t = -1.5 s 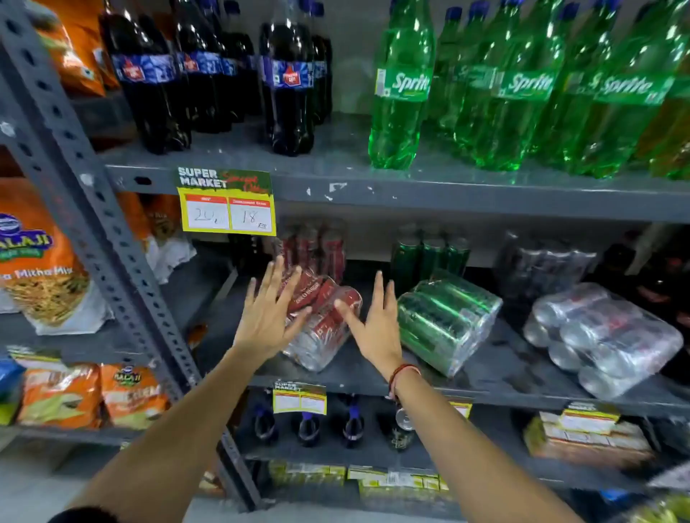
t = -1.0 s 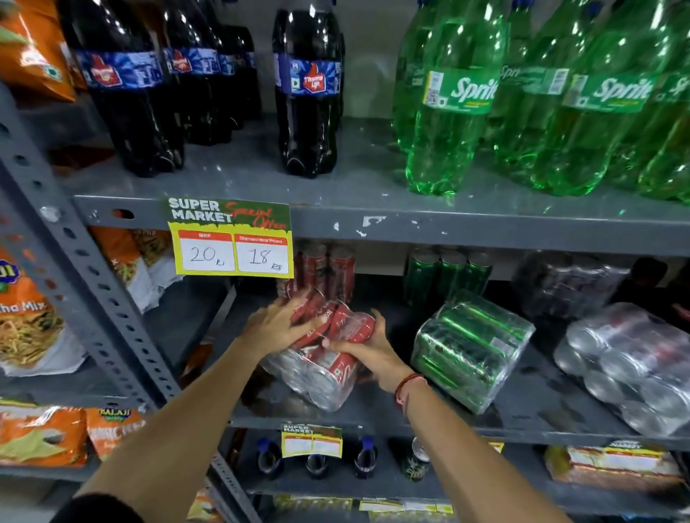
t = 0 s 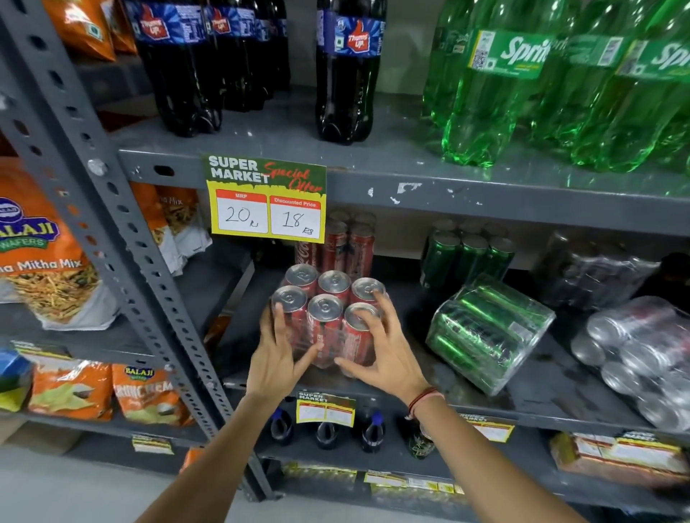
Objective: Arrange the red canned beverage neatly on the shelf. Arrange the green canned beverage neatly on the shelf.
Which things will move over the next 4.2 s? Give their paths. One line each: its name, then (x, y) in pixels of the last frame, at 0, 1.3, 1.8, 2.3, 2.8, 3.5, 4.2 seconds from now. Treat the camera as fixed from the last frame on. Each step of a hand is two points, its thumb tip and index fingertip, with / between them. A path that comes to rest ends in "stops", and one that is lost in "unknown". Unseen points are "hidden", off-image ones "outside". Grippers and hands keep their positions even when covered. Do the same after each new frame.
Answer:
six-pack of red Coca-Cola cans: (327, 313) (309, 309) stops
six-pack of green cans: (489, 332) (489, 332) (489, 332) (489, 332) (489, 333) (511, 316) (514, 335)
left hand: (320, 340)/(278, 297) (346, 320)/(275, 303) (303, 333)/(291, 276) (318, 333)/(276, 286) (518, 329)/(436, 299) (532, 350)/(456, 271) (497, 387)/(482, 315)
right hand: (335, 355)/(353, 306) (317, 271)/(328, 257) (320, 309)/(349, 288) (364, 307)/(388, 279) (494, 310)/(505, 277) (520, 327)/(539, 274) (521, 367)/(583, 323)

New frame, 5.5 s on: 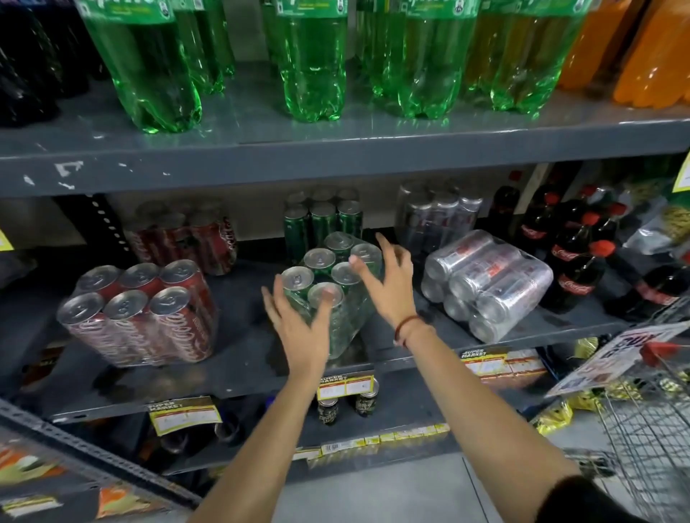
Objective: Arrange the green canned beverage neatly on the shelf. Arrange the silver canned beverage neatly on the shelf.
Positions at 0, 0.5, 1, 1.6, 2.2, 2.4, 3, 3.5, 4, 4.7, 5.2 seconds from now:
six-pack of silver cans: (486, 285) (486, 285) (486, 285) (470, 287) (464, 279) (459, 281) (459, 280) (462, 280) (473, 281) (463, 271) (460, 267)
left hand: (330, 289)/(281, 273) (325, 312)/(305, 257) (353, 300)/(309, 224) (493, 288)/(479, 237) (486, 311)/(442, 239) (490, 319)/(437, 249) (478, 327)/(431, 271) (485, 253)/(440, 232) (474, 234)/(446, 208) (496, 299)/(455, 240) (462, 289)/(440, 228)
right hand: (351, 260)/(375, 238) (340, 277)/(358, 258) (401, 255)/(428, 230) (499, 272)/(549, 261) (488, 281)/(522, 246) (484, 288)/(515, 245) (493, 298)/(523, 258) (519, 247)/(509, 239) (531, 271)/(532, 261) (498, 248)/(506, 231) (489, 271)/(496, 229)

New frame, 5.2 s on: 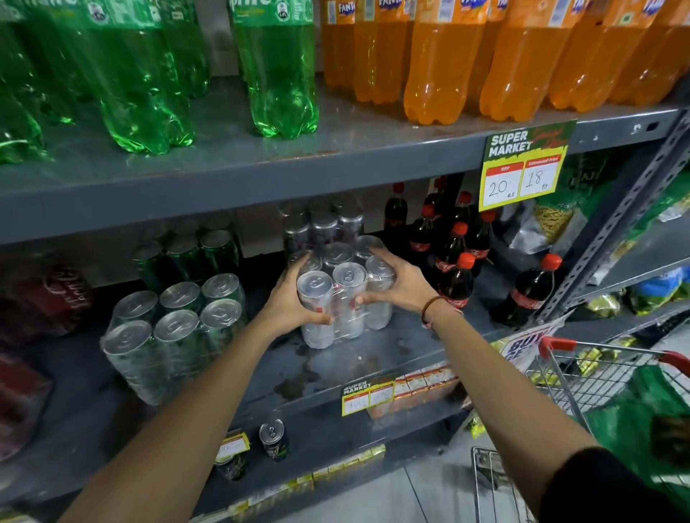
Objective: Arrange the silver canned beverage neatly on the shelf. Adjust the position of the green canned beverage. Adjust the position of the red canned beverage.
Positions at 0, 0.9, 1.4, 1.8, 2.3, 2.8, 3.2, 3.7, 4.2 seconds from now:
six-pack of red Coca-Cola cans: (22, 404) (22, 404) (22, 404) (22, 404) (22, 404) (22, 404) (22, 404) outside outside
six-pack of green cans: (175, 334) (175, 334) (175, 334) (175, 334) (173, 357) (164, 385) (147, 391) stops
six-pack of silver cans: (343, 291) (353, 321) (367, 319) stops
left hand: (332, 320)/(309, 254) (343, 358)/(322, 284) (322, 342)/(283, 269) (168, 340)/(123, 291) (165, 390)/(138, 315) (162, 413)/(133, 331) (42, 397)/outside outside outside
right hand: (355, 299)/(368, 250) (377, 340)/(388, 279) (367, 313)/(390, 255) (205, 344)/(229, 272) (195, 375)/(215, 301) (194, 401)/(215, 320) (82, 372)/(145, 292) outside outside

